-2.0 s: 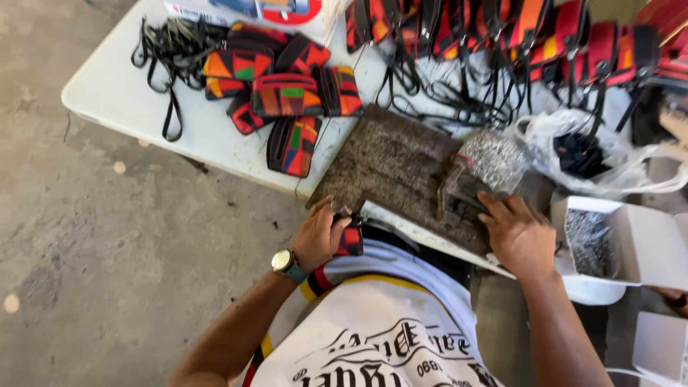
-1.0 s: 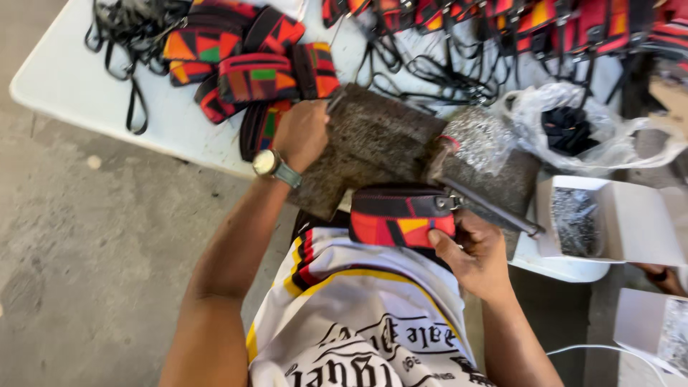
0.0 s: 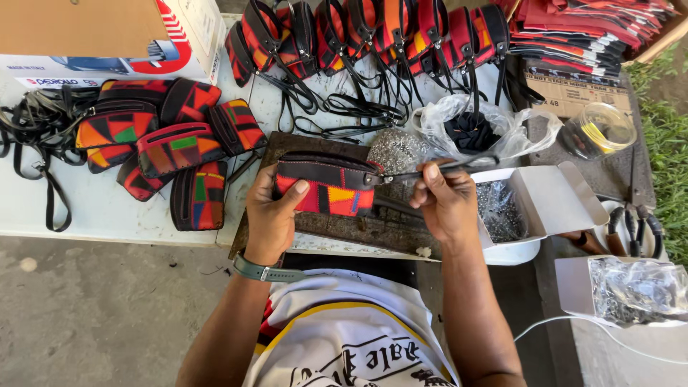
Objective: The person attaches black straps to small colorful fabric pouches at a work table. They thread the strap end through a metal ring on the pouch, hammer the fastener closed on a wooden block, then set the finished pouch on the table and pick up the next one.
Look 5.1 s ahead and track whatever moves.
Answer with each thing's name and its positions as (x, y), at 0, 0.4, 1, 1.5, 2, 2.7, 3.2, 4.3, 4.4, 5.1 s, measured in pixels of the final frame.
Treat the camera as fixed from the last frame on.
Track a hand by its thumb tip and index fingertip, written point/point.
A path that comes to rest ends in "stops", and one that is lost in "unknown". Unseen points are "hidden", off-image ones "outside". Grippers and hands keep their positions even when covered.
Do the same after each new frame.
colorful pouch with yellow patch: (326, 185) (325, 174) (359, 185) (354, 137) outside (327, 14) (327, 14) (327, 14) hidden hidden
red and black patterned pouch: (238, 127) (238, 127) (238, 127) (238, 127) (238, 127) (238, 127) (238, 127) (236, 116) (234, 112) (338, 185)
left hand: (301, 184)/(292, 165) (307, 174)/(294, 154) (345, 176)/(337, 153) (315, 158)/(295, 130) (353, 221)/(347, 208) (349, 226)/(346, 219) (347, 223)/(343, 215) (245, 141)/(265, 132) (242, 132)/(259, 118) (316, 214)/(305, 170)
right hand: (433, 170)/(425, 170) (497, 169)/(499, 162) (442, 192)/(424, 171) (391, 178)/(394, 170) (353, 28)/(358, 25) (370, 59)/(384, 35) (334, 26)/(348, 10) (400, 223)/(390, 205) (401, 223)/(392, 206) (372, 189)/(371, 168)

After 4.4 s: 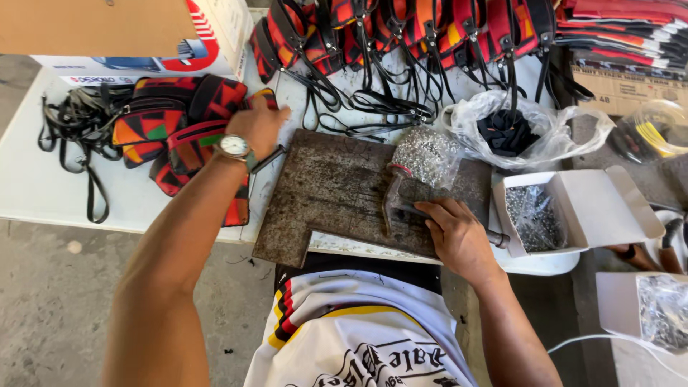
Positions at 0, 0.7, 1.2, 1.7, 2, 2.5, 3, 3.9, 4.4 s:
red and black patterned pouch: (261, 105) (363, 182) (346, 210) (336, 209) (336, 211) (333, 213) (330, 213) (328, 214) (323, 214)
left hand: (268, 126)/(285, 111) (339, 211)/(329, 165) (346, 189)/(335, 174) (348, 191)/(333, 178) (346, 194)/(333, 180) (343, 199)/(330, 181) (341, 200)/(328, 182) (336, 201)/(323, 182) (330, 203)/(318, 183)
right hand: (429, 223)/(419, 204) (399, 186)/(398, 164) (364, 242)/(365, 238) (455, 121)/(444, 120) (464, 114)/(457, 113) (449, 116)/(442, 105) (452, 117)/(442, 107) (460, 121)/(445, 111) (435, 129)/(442, 124)

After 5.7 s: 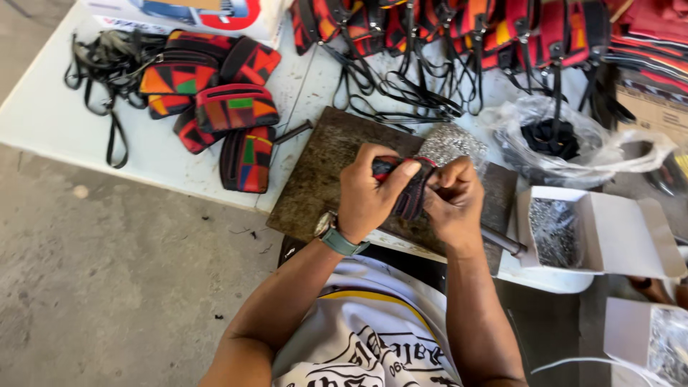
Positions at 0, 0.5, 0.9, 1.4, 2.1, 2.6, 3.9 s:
red and black patterned pouch: (406, 183) (412, 181) (404, 181) (342, 184) (337, 185) (351, 182) (363, 178)
left hand: (413, 164)/(392, 157) (419, 192)/(401, 154) (414, 188)/(402, 166) (348, 180)/(334, 160) (347, 183)/(331, 161) (360, 172)/(341, 153) (368, 189)/(359, 166)
right hand: (420, 186)/(446, 181) (430, 194)/(456, 177) (479, 155)/(486, 146) (481, 116)/(482, 109) (476, 113)/(475, 110) (414, 179)/(416, 176) (381, 187)/(402, 162)

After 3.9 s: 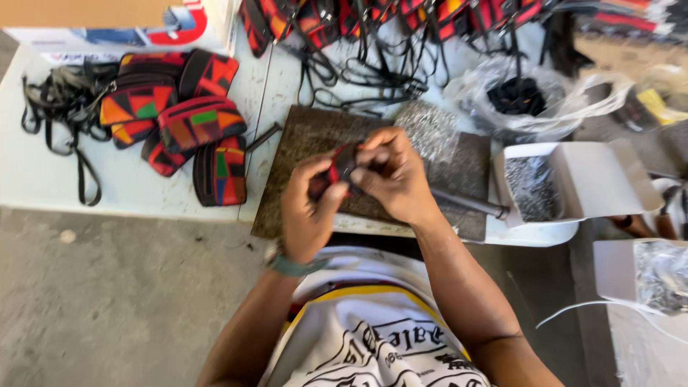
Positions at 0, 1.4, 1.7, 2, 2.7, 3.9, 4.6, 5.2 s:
red and black patterned pouch: (339, 170) (306, 129) stops
black wrist strap with metal ring: hidden (397, 103) (385, 107) (385, 106) (425, 174) (391, 182) (394, 199) (385, 214)
small black leather tab: hidden hidden hidden (537, 95) (508, 128) (480, 151) (437, 156) (421, 173)
left hand: (341, 180)/(327, 159) (371, 113)/(371, 112) (365, 123)/(373, 116) (368, 109)/(371, 109) (411, 156)/(405, 144) (424, 142)/(418, 113) (406, 161)/(408, 144) (393, 183)/(399, 159)
right hand: (355, 176)/(370, 148) (557, 79)/(560, 72) (505, 110)/(521, 91) (527, 99)/(536, 91) (505, 132)/(515, 125) (471, 161)/(487, 151) (425, 168)/(436, 153) (414, 189)/(422, 171)

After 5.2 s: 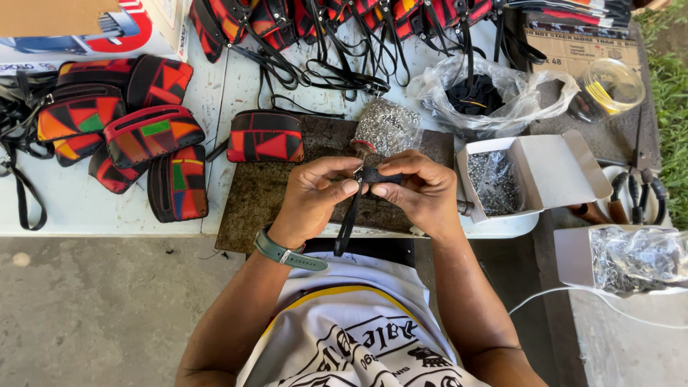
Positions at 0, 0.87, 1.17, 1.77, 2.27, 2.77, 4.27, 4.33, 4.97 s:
black wrist strap with metal ring: (349, 217) (344, 232) (338, 238) (323, 242) (336, 231) (342, 197) (331, 205) (331, 206) (328, 235)
small black leather tab: (382, 175) (375, 189) (374, 197) (364, 200) (371, 197) (370, 193) (360, 195) (361, 197) (364, 199)
left hand: (355, 186)/(360, 162) (360, 202)/(366, 183) (364, 206)/(366, 193) (352, 210)/(352, 197) (358, 208)/(357, 190) (356, 205)/(358, 185) (353, 205)/(350, 189) (354, 209)/(353, 192) (362, 211)/(361, 191)
right hand: (376, 191)/(382, 174) (376, 195)/(385, 194) (374, 202)/(383, 200) (359, 205)/(367, 204) (378, 199)/(383, 192) (378, 192)/(382, 179) (369, 205)/(376, 199) (370, 206)/(377, 202) (372, 208)/(375, 195)

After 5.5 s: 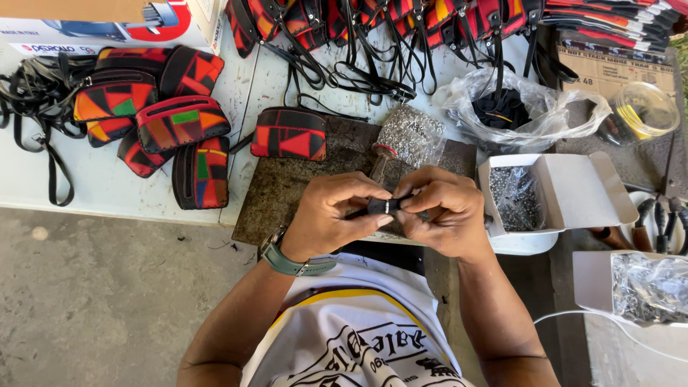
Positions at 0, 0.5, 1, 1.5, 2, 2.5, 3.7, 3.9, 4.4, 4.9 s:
red and black patterned pouch: (289, 134) (289, 134) (289, 134) (292, 145) (286, 158) (324, 172) (336, 174) (340, 171) (342, 144) (342, 144)
black wrist strap with metal ring: (360, 213) (358, 203) (338, 226) (359, 199) (348, 198) (382, 248) (353, 257) (357, 242) (371, 222) (376, 211)
small black leather tab: (392, 205) (387, 199) (375, 207) (402, 182) (399, 183) (356, 201) (333, 212) (334, 204) (341, 170) (339, 161)
left hand: (382, 219)/(383, 198) (376, 209)/(375, 188) (357, 165)/(352, 142) (315, 123)/(301, 138) (289, 172)/(282, 181) (309, 185)/(294, 202) (332, 205)/(332, 201) (332, 187)/(335, 185) (336, 155)/(341, 153) (329, 147)/(336, 145)
right hand: (397, 214)/(407, 210) (391, 223)/(393, 196) (379, 218)/(379, 202) (399, 193)/(407, 174) (390, 190)/(400, 176) (357, 204)/(357, 188) (510, 167)/(517, 161) (527, 200)/(523, 199) (508, 200)/(517, 195) (514, 198)/(519, 198)

